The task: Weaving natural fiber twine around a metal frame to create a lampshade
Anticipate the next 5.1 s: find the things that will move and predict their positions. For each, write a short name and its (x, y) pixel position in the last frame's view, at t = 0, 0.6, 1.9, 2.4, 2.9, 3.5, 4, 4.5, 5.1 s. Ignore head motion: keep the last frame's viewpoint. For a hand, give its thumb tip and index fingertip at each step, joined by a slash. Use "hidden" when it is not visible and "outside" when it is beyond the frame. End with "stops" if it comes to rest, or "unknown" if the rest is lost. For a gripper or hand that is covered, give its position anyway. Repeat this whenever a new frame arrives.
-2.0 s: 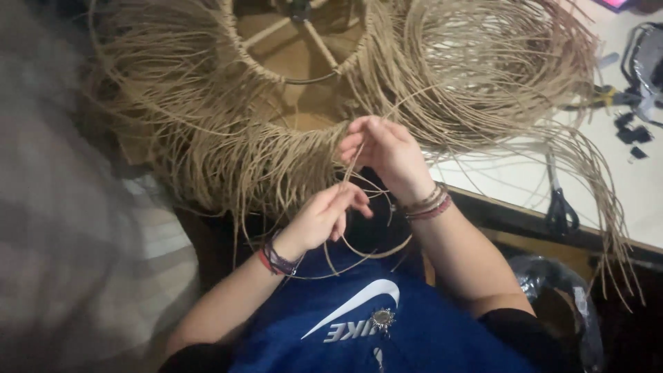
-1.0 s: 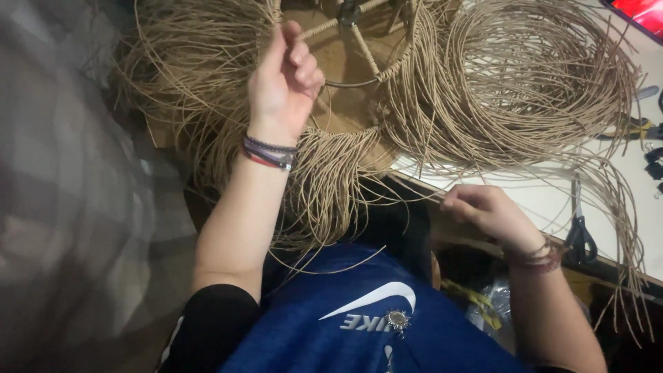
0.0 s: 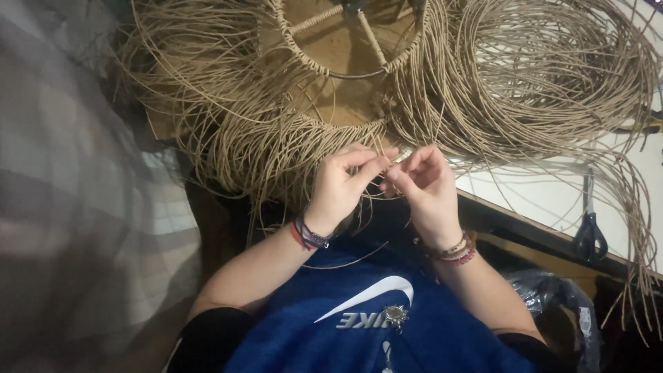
tan twine strand: (385, 171) (380, 178) (379, 166) (364, 161) (391, 152) (365, 96) (388, 94) (371, 113) (321, 134)
left hand: (390, 160)/(390, 166) (376, 155)/(372, 167) (312, 164)/(322, 162) (282, 147)/(289, 153) (325, 189)/(319, 120) (356, 114)/(351, 119) (379, 84)/(379, 88) (342, 96)/(350, 83) (331, 162)/(325, 145)
right hand: (389, 171)/(406, 167) (394, 184)/(389, 194) (442, 168)/(436, 171) (426, 182)/(425, 181) (422, 144)/(426, 154) (382, 91)/(401, 38) (384, 115)/(395, 120) (379, 115)/(373, 118) (363, 116)/(356, 121)

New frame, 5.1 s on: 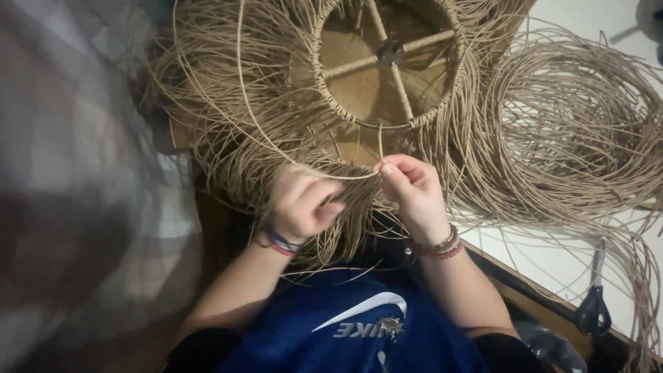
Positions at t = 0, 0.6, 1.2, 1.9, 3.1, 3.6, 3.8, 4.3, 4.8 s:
tan twine strand: (337, 176) (376, 137) (364, 153) (366, 147) (307, 131) hidden hidden hidden hidden
tan twine strand: hidden hidden hidden hidden hidden hidden hidden (500, 242) (433, 242)
left hand: (343, 212)/(340, 189) (358, 35)/(341, 79) (335, 118)/(355, 156) (301, 80)/(321, 124) (313, 148)/(306, 177) (315, 217)/(325, 255) (417, 230)/(414, 232) (478, 238)/(489, 238) (417, 201)/(422, 168)
right hand: (382, 165)/(373, 168) (384, 163)/(383, 165) (365, 182)/(349, 183) (375, 204)/(375, 210) (357, 125)/(374, 133) (383, 182)/(374, 155) (410, 242)/(403, 237) (539, 257)/(513, 222) (415, 264)/(409, 277)

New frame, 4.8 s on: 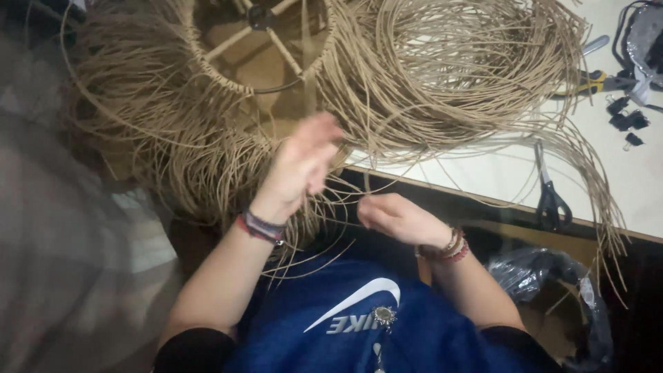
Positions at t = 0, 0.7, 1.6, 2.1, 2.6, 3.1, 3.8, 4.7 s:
tan twine strand: (366, 181) (363, 174) (321, 173) (303, 208) (320, 193) (324, 192) (275, 139) (289, 128)
left hand: (332, 144)/(330, 115) (338, 196)/(346, 203) (312, 104)/(320, 126) (318, 157)/(329, 171) (290, 153)/(292, 144) (298, 152)/(300, 141) (175, 101)/(180, 96) (171, 121)/(171, 125)
right hand: (360, 209)/(361, 223) (403, 111)/(381, 116) (324, 225)/(331, 251) (350, 118)/(333, 123) (322, 179)/(310, 198) (322, 181)/(307, 198) (379, 172)/(383, 191) (424, 141)/(412, 151)

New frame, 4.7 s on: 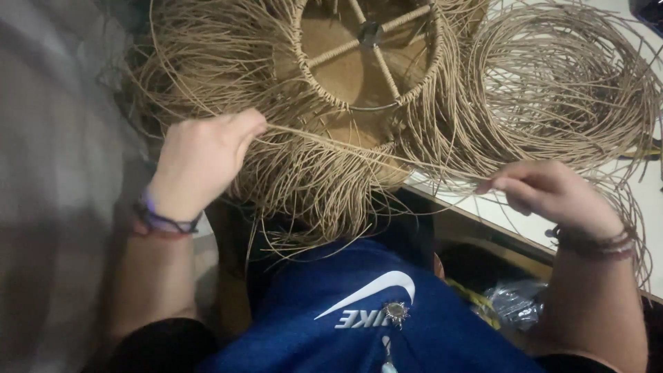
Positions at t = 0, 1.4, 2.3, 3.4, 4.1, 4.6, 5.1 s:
tan twine strand: (373, 153) (369, 111) (397, 115) (335, 151) (364, 126) (359, 114) (356, 130)
left hand: (262, 128)/(260, 131) (362, 150)/(356, 117) (386, 86)/(381, 98) (280, 130)/(257, 116) (348, 54)/(339, 89) (318, 9)/(317, 41) (333, 148)/(333, 179)
right hand: (500, 190)/(481, 194) (377, 103)/(384, 103) (404, 127)/(406, 118) (384, 144)/(370, 150) (375, 143)/(372, 140) (369, 158)/(372, 163) (350, 185)/(349, 181)

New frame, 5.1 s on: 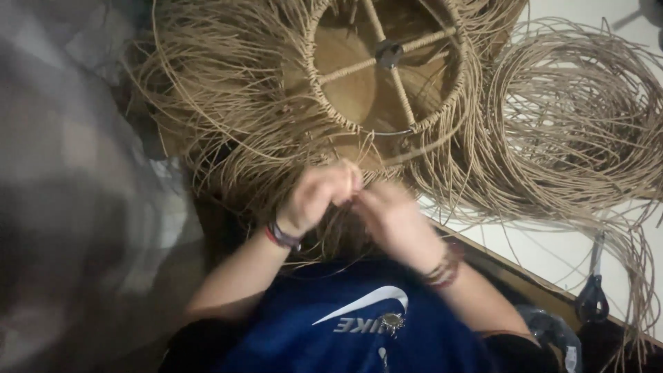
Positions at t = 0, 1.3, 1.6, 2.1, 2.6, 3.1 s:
tan twine strand: (368, 153) (351, 131) (339, 136) hidden hidden hidden
left hand: (343, 175)/(341, 206) (369, 137)/(341, 123) (315, 148)/(325, 141) (282, 176)/(300, 150) (335, 136)/(316, 130) (477, 194)/(475, 183)
right hand: (356, 207)/(355, 203) (365, 137)/(375, 133) (359, 138)/(373, 134) (360, 142)/(348, 129) (352, 142)/(331, 130) (455, 213)/(452, 206)

